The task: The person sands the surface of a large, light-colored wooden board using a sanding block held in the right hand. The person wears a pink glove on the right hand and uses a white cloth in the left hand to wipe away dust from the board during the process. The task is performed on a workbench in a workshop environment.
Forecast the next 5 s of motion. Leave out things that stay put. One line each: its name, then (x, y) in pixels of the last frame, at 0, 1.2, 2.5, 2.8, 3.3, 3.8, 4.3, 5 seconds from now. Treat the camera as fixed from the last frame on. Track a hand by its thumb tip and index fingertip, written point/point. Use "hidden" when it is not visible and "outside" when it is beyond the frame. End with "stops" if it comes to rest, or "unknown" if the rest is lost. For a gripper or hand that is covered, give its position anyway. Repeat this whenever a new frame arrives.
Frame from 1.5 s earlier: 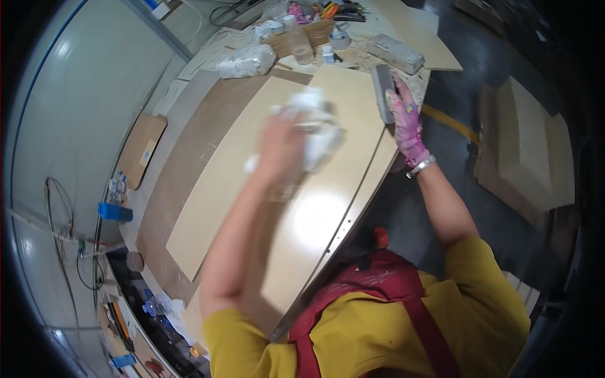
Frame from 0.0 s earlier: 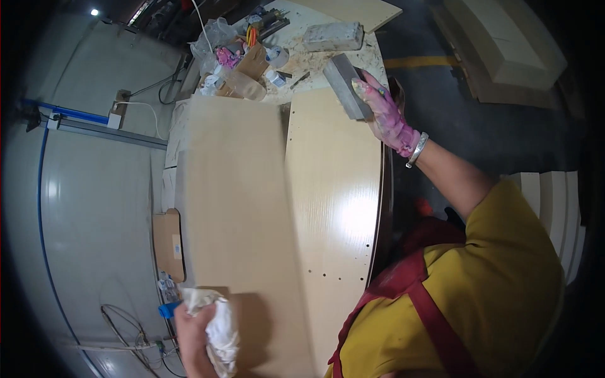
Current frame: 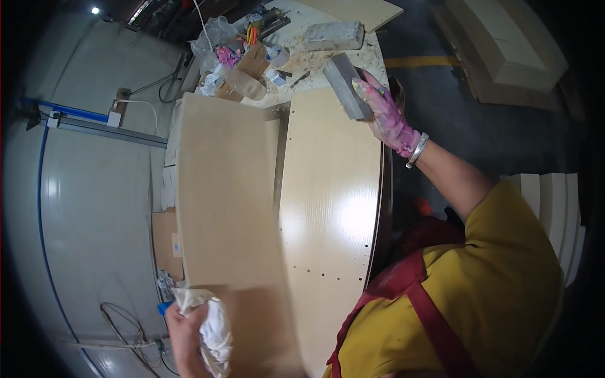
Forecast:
white cloth: (212, 326) (216, 237) (389, 217) (318, 286) (288, 263) (260, 373) (334, 168) (288, 191)
gray sanding block: (347, 87) (350, 90) (318, 74) (319, 92) (320, 86) (324, 84) (330, 36) (327, 87)
light wooden board: (232, 236) (261, 206) (245, 221) stops
left hand: (206, 306)/(205, 297) (209, 229)/(205, 226) (376, 238)/(369, 223) (340, 284)/(314, 287) (325, 270)/(314, 269) (264, 376)/(260, 373) (355, 173)/(343, 173) (290, 184)/(286, 197)
right hand: (359, 82)/(344, 71) (352, 87)/(345, 70) (323, 53)/(310, 80) (334, 72)/(316, 88) (334, 71)/(315, 81) (336, 70)/(320, 83) (334, 33)/(321, 33) (336, 91)/(317, 79)

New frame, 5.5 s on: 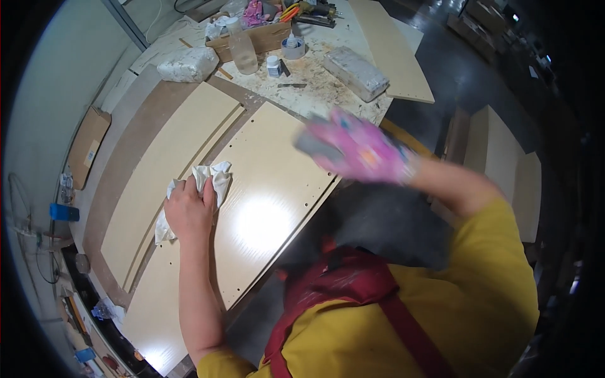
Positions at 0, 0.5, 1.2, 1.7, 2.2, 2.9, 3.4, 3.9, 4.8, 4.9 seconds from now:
white cloth: (203, 184) (203, 180) (202, 186) (193, 269) (213, 296) (180, 307) (182, 298) (175, 304) (170, 312) (166, 307)
gray sanding block: (320, 146) (352, 150) (382, 111) (168, 222) (158, 252) (134, 288) (123, 306) (147, 215) (154, 365) (119, 332)
left hand: (209, 179)/(197, 190) (206, 176)/(195, 187) (204, 185)/(201, 178) (212, 278)/(206, 272) (227, 298)/(221, 289) (211, 319)/(200, 312) (209, 318)/(202, 309) (200, 314)/(192, 311) (179, 310)/(170, 307) (182, 308)/(172, 305)
right hand: (321, 161)/(311, 124) (354, 165)/(348, 132) (378, 120)/(377, 93) (182, 220)/(177, 209) (169, 255)/(153, 234) (139, 301)/(126, 282) (129, 318)/(119, 302) (150, 229)/(144, 211) (147, 360)/(139, 359) (125, 334)/(117, 330)

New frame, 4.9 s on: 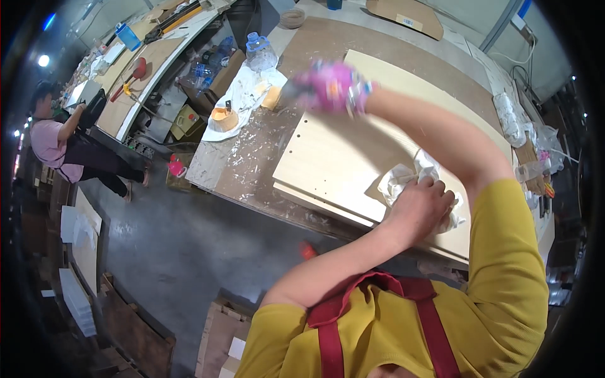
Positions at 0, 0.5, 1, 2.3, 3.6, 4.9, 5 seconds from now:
white cloth: (411, 184) (423, 191) (339, 109) (331, 99) (455, 169) (491, 242) (472, 225)
gray sanding block: (295, 92) (367, 54) (363, 207) (499, 276) (528, 279) (532, 241) (535, 250)
light wooden board with drilled holes: (392, 170) (392, 170) (421, 179) (433, 194) (454, 201) (439, 198) (439, 198)
left hand: (439, 212)/(440, 200) (434, 191)/(426, 180) (346, 115)/(337, 96) (325, 100)/(326, 81) (452, 170)/(460, 158) (483, 272)/(497, 261) (465, 235)/(475, 217)
right hand: (302, 106)/(293, 88) (375, 70)/(370, 46) (364, 234)/(358, 198) (481, 268)/(501, 258) (522, 276)/(524, 270) (535, 251)/(535, 241) (536, 258)/(535, 248)

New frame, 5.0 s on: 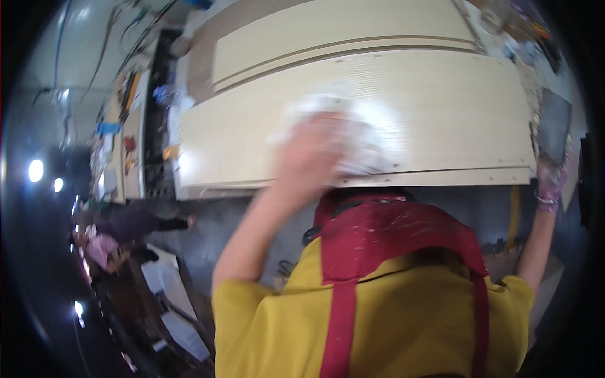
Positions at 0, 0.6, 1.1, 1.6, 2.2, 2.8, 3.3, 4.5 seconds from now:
white cloth: (350, 137) (515, 127) (310, 71) (260, 66) (286, 182) (372, 83) (371, 83) (380, 83)
gray sanding block: (554, 125) (551, 139) (551, 205) (559, 146) (558, 129) (539, 165) (526, 129) (505, 69)
light wooden board with drilled holes: (369, 115) (369, 115) (369, 115) (378, 82) (424, 126) (467, 120) stops
left hand: (347, 154)/(347, 125) (503, 175)/(524, 171) (326, 58)/(323, 44) (266, 53)/(264, 47) (304, 192)/(301, 188) (383, 66)/(377, 55) (380, 66)/(374, 59) (384, 64)/(375, 63)
right hand: (558, 139)/(553, 121) (563, 162)/(555, 132) (559, 222)/(556, 195) (571, 167)/(566, 143) (566, 136)/(563, 124) (536, 173)/(548, 151) (520, 129)/(528, 102) (510, 80)/(515, 59)

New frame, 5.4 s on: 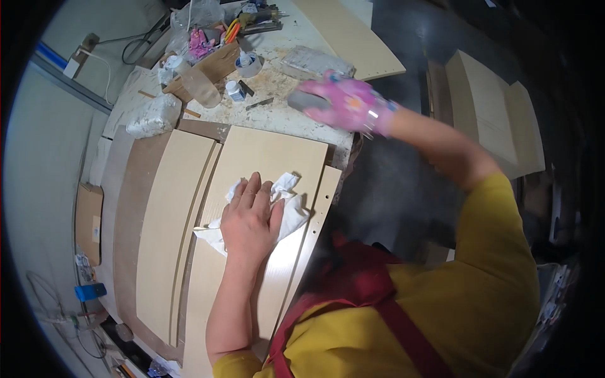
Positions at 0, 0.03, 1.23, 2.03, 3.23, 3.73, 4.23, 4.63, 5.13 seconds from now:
white cloth: (279, 210) (280, 209) (275, 210) (264, 343) (242, 368) (242, 364) (243, 362) stops
gray sanding block: (308, 99) (312, 110) (278, 111) (193, 258) (184, 313) (183, 361) outside outside outside
left hand: (278, 201)/(269, 183) (278, 202)/(268, 184) (287, 200)/(278, 185) (274, 352)/(259, 333) (265, 368)/(243, 361) (257, 366)/(244, 360) (261, 366)/(249, 360) (253, 367)/(243, 359) (256, 365)/(250, 357)
right hand: (307, 128)/(297, 100) (315, 128)/(305, 96) (278, 126)/(272, 103) (211, 269)/(192, 259) (193, 321)/(176, 307) (193, 368)/(177, 358) outside outside outside

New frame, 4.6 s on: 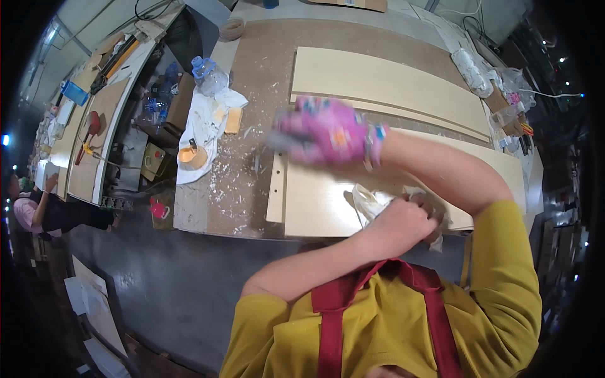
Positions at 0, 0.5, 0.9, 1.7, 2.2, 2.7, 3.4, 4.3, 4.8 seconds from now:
white cloth: (388, 208) (393, 209) (431, 239) (349, 127) (344, 127) (328, 125) (342, 118) (492, 146) (376, 145)
gray sanding block: (285, 138) (288, 142) (262, 208) (356, 227) (302, 234) (382, 225) (518, 233) (532, 191) (519, 181)
light wooden board with drilled holes: (406, 184) (406, 184) (406, 184) (406, 166) (401, 174) (420, 169) (439, 162) (485, 187) (485, 187)
left hand: (423, 229)/(432, 215) (424, 231)/(432, 221) (423, 236)/(439, 215) (356, 136)/(346, 115) (352, 137)/(349, 118) (329, 130)/(329, 113) (335, 120)/(344, 103) (493, 148)/(494, 139) (384, 157)/(378, 140)
right hand: (297, 155)/(288, 133) (299, 195)/(275, 178) (283, 229)/(253, 210) (363, 255)/(354, 225) (306, 267)/(300, 236) (390, 241)/(404, 210) (509, 237)/(522, 225) (537, 194)/(533, 185) (527, 190)/(520, 179)

